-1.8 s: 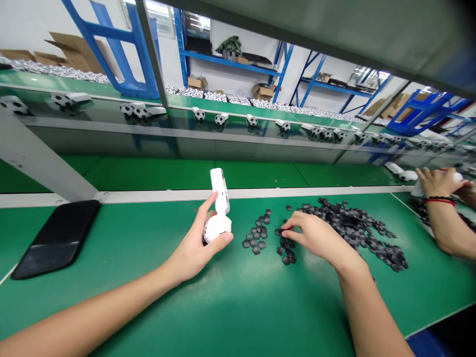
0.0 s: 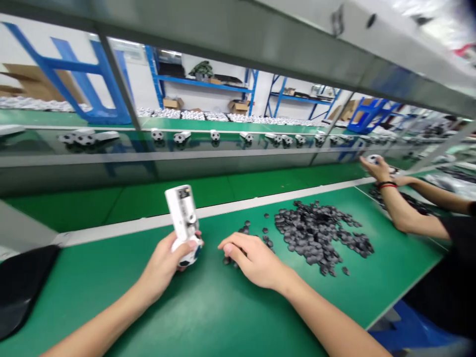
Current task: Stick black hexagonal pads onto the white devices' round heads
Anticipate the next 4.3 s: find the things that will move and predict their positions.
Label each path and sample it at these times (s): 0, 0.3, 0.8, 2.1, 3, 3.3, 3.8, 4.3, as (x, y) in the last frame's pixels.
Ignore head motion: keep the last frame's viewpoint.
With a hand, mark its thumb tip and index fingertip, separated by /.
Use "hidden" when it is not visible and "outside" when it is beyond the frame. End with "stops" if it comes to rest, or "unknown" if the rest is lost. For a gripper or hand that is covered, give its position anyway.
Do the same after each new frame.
white handheld fan with round head: (184, 228) (181, 209) (177, 184) (275, 174) stops
handful of black hexagonal pads: hidden hidden hidden (298, 216) (245, 237) (242, 245) stops
right hand: (227, 244)/(220, 253) (341, 201)/(319, 202) (338, 218)/(338, 210) (290, 202)/(290, 209) (245, 219)/(242, 222) (249, 223)/(247, 227) (244, 240)/(242, 242) (234, 246)/(232, 246)

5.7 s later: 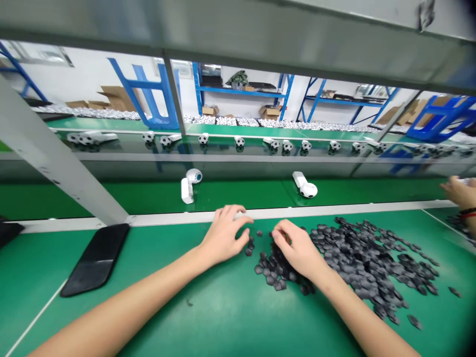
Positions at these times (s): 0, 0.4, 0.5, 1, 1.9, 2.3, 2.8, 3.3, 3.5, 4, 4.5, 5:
white handheld fan with round head: (190, 184) (201, 183) (211, 181) (246, 261) (218, 274) (224, 289) (229, 294) (228, 295) (227, 298) (229, 296) (225, 298) (202, 254)
black hexagonal pad: hidden hidden hidden hidden (266, 243) (247, 266) (247, 269) (245, 269) (246, 271) (247, 278) (247, 268) hidden
left hand: (246, 229)/(252, 221) (209, 179)/(203, 175) (217, 181)/(214, 179) (252, 281)/(248, 244) (241, 258)/(231, 230) (243, 248)/(238, 234) (260, 275)/(242, 239) (255, 273)/(238, 239) (254, 276)/(236, 240) (259, 280)/(245, 239) (261, 278)/(247, 246) (230, 234)/(222, 213)
right hand: (273, 232)/(275, 240) (275, 234)/(270, 236) (281, 231)/(277, 233) (286, 226)/(288, 232) (269, 244)/(271, 248) (249, 268)/(251, 273) (250, 270)/(255, 275) (249, 268)/(254, 278) (250, 270)/(254, 281) (249, 275)/(257, 280) (250, 270)/(242, 244) (263, 237)/(259, 232)

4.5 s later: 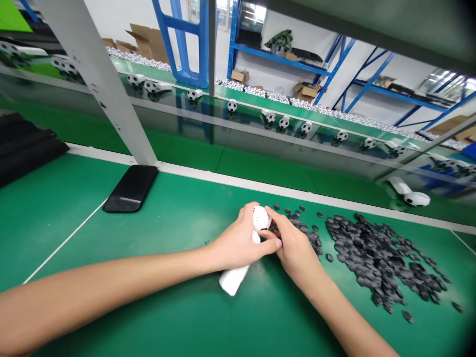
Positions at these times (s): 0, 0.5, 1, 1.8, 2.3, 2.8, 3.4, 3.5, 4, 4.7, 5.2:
white handheld fan with round head: (249, 245) (240, 200) (254, 201) (264, 214) (242, 196) (242, 204) (247, 214) (246, 214) (243, 209) (242, 203) (241, 199)
black hexagonal pad: hidden (278, 208) (271, 211) (269, 226) hidden hidden hidden hidden hidden hidden hidden
black hexagonal pad: hidden hidden hidden hidden (269, 212) (269, 213) (256, 234) (255, 234) hidden hidden hidden
left hand: (279, 241)/(267, 212) (262, 193)/(254, 174) (267, 215)/(262, 187) (282, 237)/(267, 198) (266, 192)/(257, 192) (253, 222)/(250, 190) (264, 251)/(254, 210) (264, 247)/(255, 212) (255, 227)/(251, 208) (252, 227)/(250, 206) (250, 231)/(250, 210)
right hand: (266, 233)/(263, 210) (281, 210)/(276, 205) (279, 213)/(271, 214) (270, 223)/(274, 232) (273, 218)/(267, 215) (269, 217)/(265, 219) (252, 236)/(262, 243) (251, 235)/(264, 247) (280, 210)/(270, 211) (270, 213)/(266, 209) (272, 208)/(270, 212)

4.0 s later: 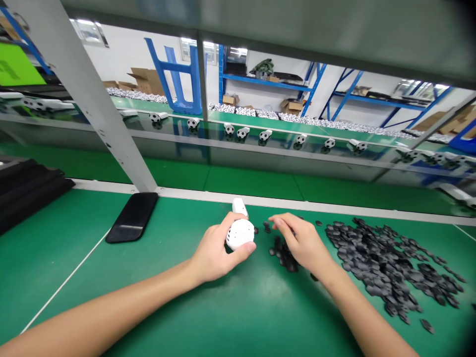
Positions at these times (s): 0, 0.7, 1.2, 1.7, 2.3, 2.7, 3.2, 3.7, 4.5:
white handheld fan with round head: (239, 226) (239, 221) (238, 217) (246, 221) (249, 224) (246, 222) (242, 217) (238, 216) (238, 217)
black hexagonal pad: hidden (265, 225) (267, 219) (253, 249) hidden hidden hidden hidden hidden
black hexagonal pad: hidden hidden hidden hidden hidden (289, 231) (271, 256) (256, 279) (260, 264)
left hand: (253, 244)/(248, 225) (250, 244)/(247, 222) (249, 248)/(247, 227) (254, 267)/(258, 236) (254, 249)/(254, 242) (249, 247)/(251, 238) (249, 251)/(250, 226) (248, 245)/(244, 224) (250, 246)/(245, 227)
right hand: (276, 223)/(267, 225) (269, 227)/(265, 223) (270, 221)/(269, 226) (252, 253)/(255, 260) (283, 227)/(275, 235) (294, 232)/(289, 232) (271, 241)/(269, 247) (261, 287)/(254, 278) (265, 267)/(257, 264)

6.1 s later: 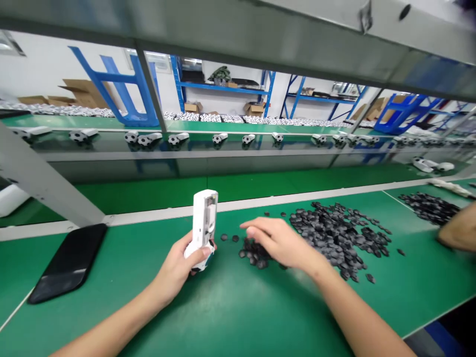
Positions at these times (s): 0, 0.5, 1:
white handheld fan with round head: (203, 230) (203, 183) (217, 187)
left hand: (212, 244)/(213, 242) (209, 197)/(199, 195) (256, 250)/(256, 249)
right hand: (250, 229)/(240, 229) (270, 245)/(270, 247) (266, 252)/(265, 254)

